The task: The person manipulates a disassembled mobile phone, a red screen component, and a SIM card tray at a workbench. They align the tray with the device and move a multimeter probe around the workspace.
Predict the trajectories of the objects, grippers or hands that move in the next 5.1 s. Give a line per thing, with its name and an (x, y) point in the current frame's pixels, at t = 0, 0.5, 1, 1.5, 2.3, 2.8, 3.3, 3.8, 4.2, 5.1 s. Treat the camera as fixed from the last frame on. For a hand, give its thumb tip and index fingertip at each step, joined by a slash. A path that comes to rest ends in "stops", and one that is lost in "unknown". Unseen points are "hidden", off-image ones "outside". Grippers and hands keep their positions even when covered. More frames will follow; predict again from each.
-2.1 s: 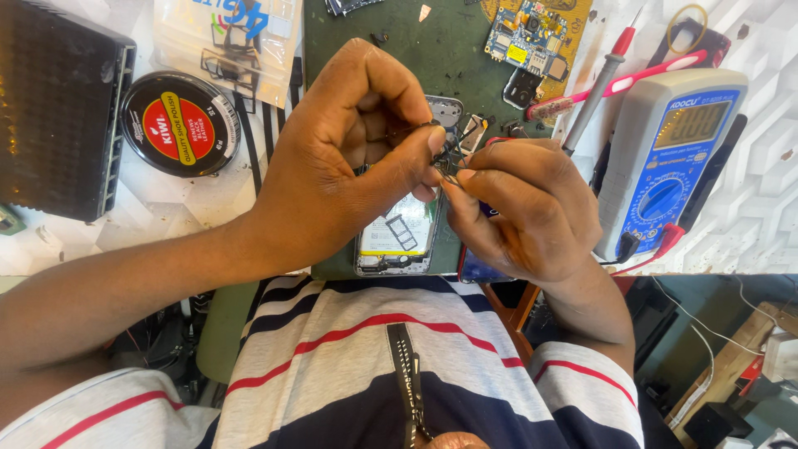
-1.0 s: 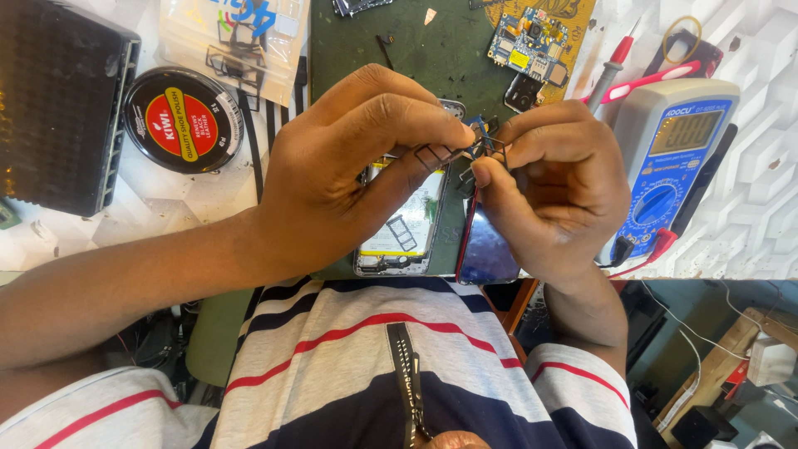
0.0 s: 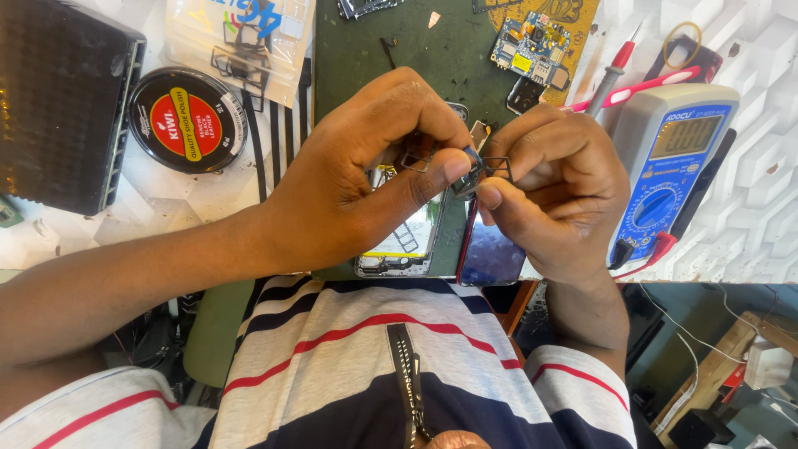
blue SIM tray: (474, 160) (471, 148) (472, 151) (478, 156) (478, 157) (471, 167) (466, 151) (468, 150) (474, 169) (614, 98)
bunch of black SIM trays: (414, 157) (404, 148) (409, 155) (418, 161) (431, 169) (425, 160) (422, 139) (419, 131) (422, 150) (429, 164)
left hand: (459, 173)/(447, 163) (456, 161)/(444, 152) (461, 161)/(449, 143) (441, 129)/(474, 128) (455, 176)/(444, 155) (445, 171)/(450, 156) (449, 156)/(446, 175) (444, 148)/(447, 166) (447, 163)/(448, 159) (421, 136)/(418, 168)
right hand: (486, 184)/(520, 169) (482, 168)/(517, 157) (477, 172)/(490, 144) (495, 175)/(502, 160) (496, 172)/(502, 156) (493, 182)/(500, 170) (482, 182)/(490, 166) (484, 174)/(495, 162) (490, 183)/(497, 171) (623, 128)/(624, 88)

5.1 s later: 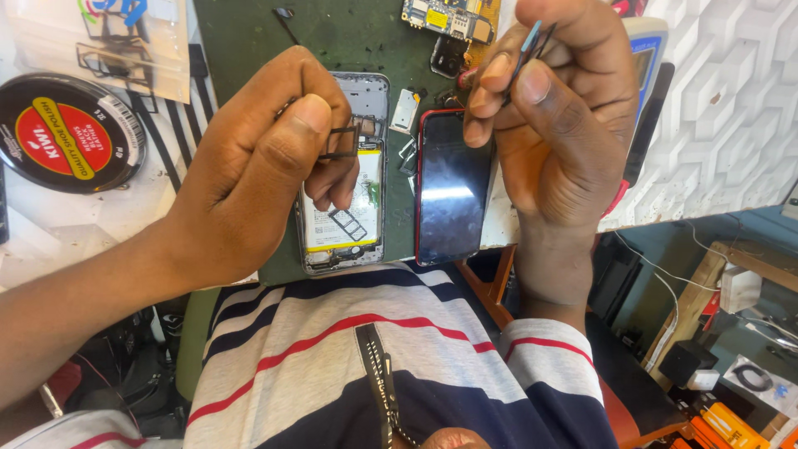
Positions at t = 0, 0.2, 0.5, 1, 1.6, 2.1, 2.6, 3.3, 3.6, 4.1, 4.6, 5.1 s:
blue SIM tray: (530, 41) (536, 38) (528, 45) (528, 51) (471, 63) (390, 105) (376, 109) (396, 150) (399, 175) (398, 173) (388, 174) (397, 175)
bunch of black SIM trays: (334, 141) (331, 134) (346, 134) (333, 128) (346, 123) (341, 141) (316, 120) (344, 151) (353, 171) (355, 171) (354, 178) (366, 205)
left hand: (314, 110)/(328, 148) (311, 104)/(323, 139) (323, 102)/(328, 131) (314, 96)/(358, 97) (348, 148)/(390, 105) (359, 153)/(408, 141) (363, 110)/(390, 132) (387, 153)/(406, 177) (390, 172)/(411, 205) (390, 177)/(404, 199) (380, 164)/(390, 198) (388, 165)/(398, 198)
right hand: (543, 73)/(539, 29) (547, 61)/(534, 49) (558, 59)/(521, 48) (552, 68)/(518, 73) (475, 92)/(469, 26) (400, 127)/(394, 80) (568, 88)/(510, 62) (583, 54)/(514, 71) (582, 45)/(519, 64) (523, 80)/(494, 90) (482, 96)/(470, 97) (499, 82)/(485, 84)

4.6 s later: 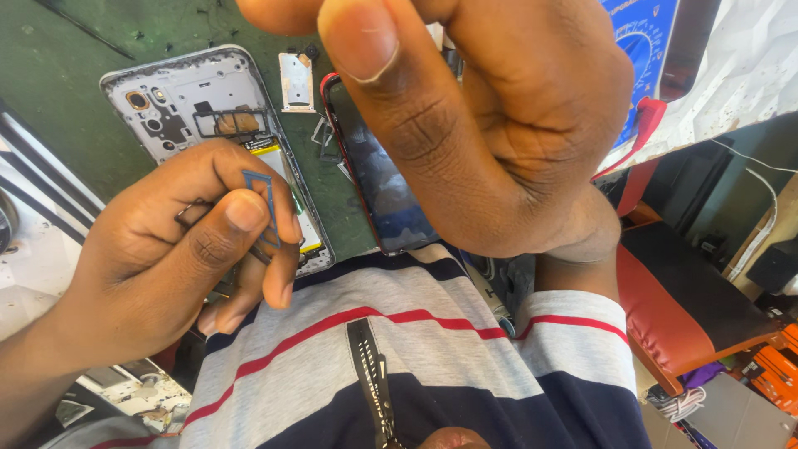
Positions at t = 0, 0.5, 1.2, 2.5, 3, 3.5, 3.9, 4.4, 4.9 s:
blue SIM tray: (262, 203) (266, 207) (258, 213) (197, 175) (100, 150) (21, 140) (54, 142) (18, 160) outside
bunch of black SIM trays: (206, 224) (222, 263) (217, 272) (161, 240) (94, 238) (10, 210) (40, 196) (9, 211) outside
left hand: (239, 197)/(278, 230) (239, 204)/(282, 231) (218, 217)/(268, 238) (165, 187)/(226, 205) (55, 152)/(134, 165) outside/(73, 111) outside/(101, 92) outside/(62, 114) outside/(47, 123)
right hand: (308, 97)/(338, 74) (333, 64)/(354, 49) outside/(448, 15) (551, 5)/(453, 54) (579, 11)/(448, 69) (493, 57)/(390, 107) (373, 195)/(383, 161) (378, 230)/(386, 158) (505, 300)/(457, 179)

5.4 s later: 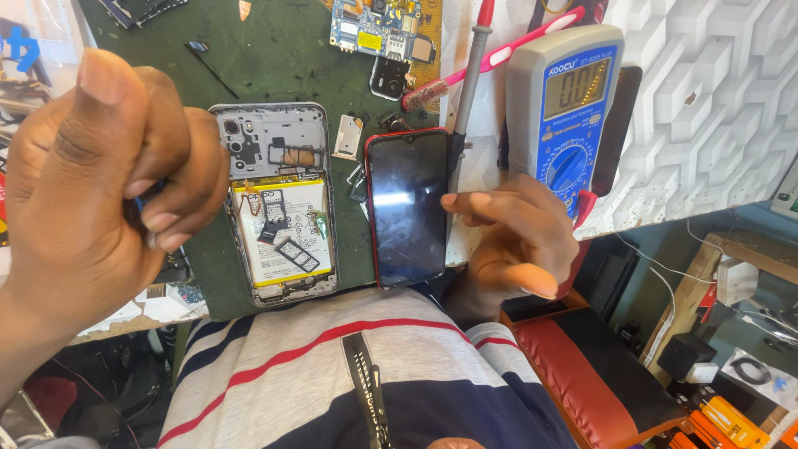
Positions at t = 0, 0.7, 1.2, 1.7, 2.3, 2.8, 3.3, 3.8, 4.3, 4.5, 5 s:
blue SIM tray: (151, 161) (115, 144) (112, 138) (114, 152) (121, 170) hidden hidden hidden hidden hidden hidden
bunch of black SIM trays: (145, 206) (97, 162) (96, 159) (99, 155) (105, 166) (112, 171) (125, 176) (148, 199) (153, 204) (155, 207) (163, 233)
left hand: (84, 75)/(135, 198) (66, 85)/(138, 187) (24, 63)/(120, 198) outside/(122, 211) (17, 68)/(124, 228) (17, 64)/(125, 226) (24, 79)/(132, 231) (11, 134)/(152, 241) (14, 157)/(158, 247) (16, 164)/(157, 249) (17, 216)/(163, 268)
right hand: (541, 297)/(484, 198) (589, 298)/(535, 187) (590, 301)/(539, 190) (611, 334)/(554, 196) (728, 292)/(579, 309) (723, 287)/(590, 330) (709, 300)/(571, 335) (695, 297)/(562, 331) (729, 295)/(556, 329) (731, 289)/(554, 325) (732, 294)/(547, 316)

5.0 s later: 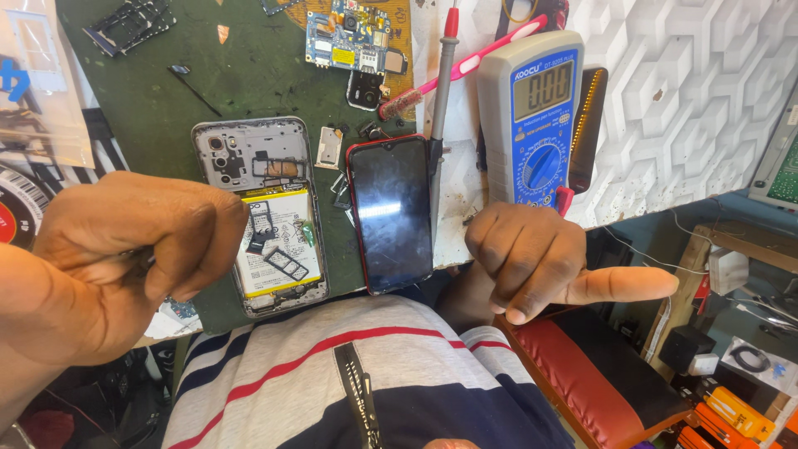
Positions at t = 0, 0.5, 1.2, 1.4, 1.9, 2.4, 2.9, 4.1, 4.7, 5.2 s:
blue SIM tray: hidden hidden hidden hidden hidden (176, 270) (190, 291) (181, 270) (188, 264) (187, 259)
bunch of black SIM trays: (137, 258) (153, 260) (158, 260) (160, 261) (163, 263) (162, 273) (172, 294) hidden hidden hidden
left hand: outside/(141, 293) (4, 247)/(150, 291) (0, 240)/(152, 284) (10, 241)/(151, 279) (15, 253)/(153, 279) (43, 284)/(169, 283) (164, 366)/(240, 301) (144, 301)/(255, 265) (144, 290)/(257, 263) (134, 287)/(257, 260)
right hand: (694, 284)/(522, 317) (682, 291)/(508, 313) (680, 289)/(506, 309) (677, 288)/(504, 311) (678, 287)/(503, 311) (640, 298)/(514, 243) (642, 302)/(501, 263) (531, 282)/(438, 195) (530, 277)/(439, 195) (528, 275)/(452, 205)

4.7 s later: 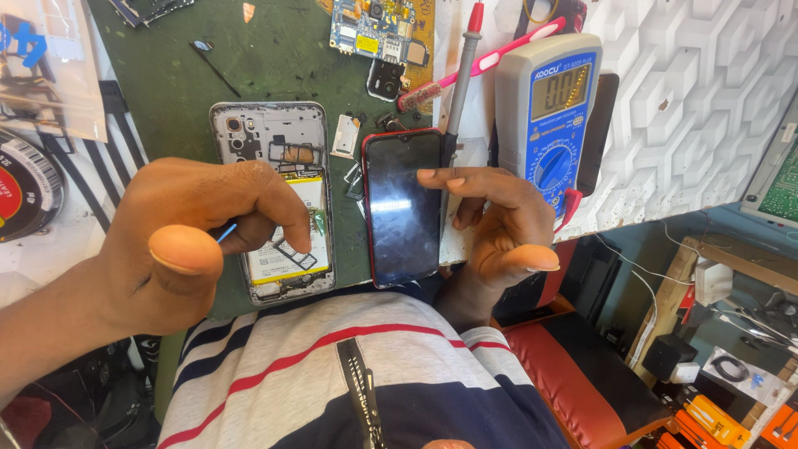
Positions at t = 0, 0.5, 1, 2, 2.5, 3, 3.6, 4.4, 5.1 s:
red smartphone: (403, 207) (403, 207) (407, 207) (665, 16) outside hidden hidden outside hidden
bunch of black SIM trays: hidden hidden hidden hidden hidden hidden hidden (145, 117) (275, 197)
left hand: (196, 249)/(284, 240) (187, 245)/(284, 238) (180, 244)/(287, 235) (67, 323)/(259, 244) (6, 314)/(238, 242) (232, 330)/(211, 233) (167, 47)/(115, 65) (145, 135)/(132, 97) (274, 241)/(277, 181)
right hand: (554, 267)/(461, 186) (552, 266)/(473, 196) (364, 280)/(484, 194) (743, 60)/outside outside unknown

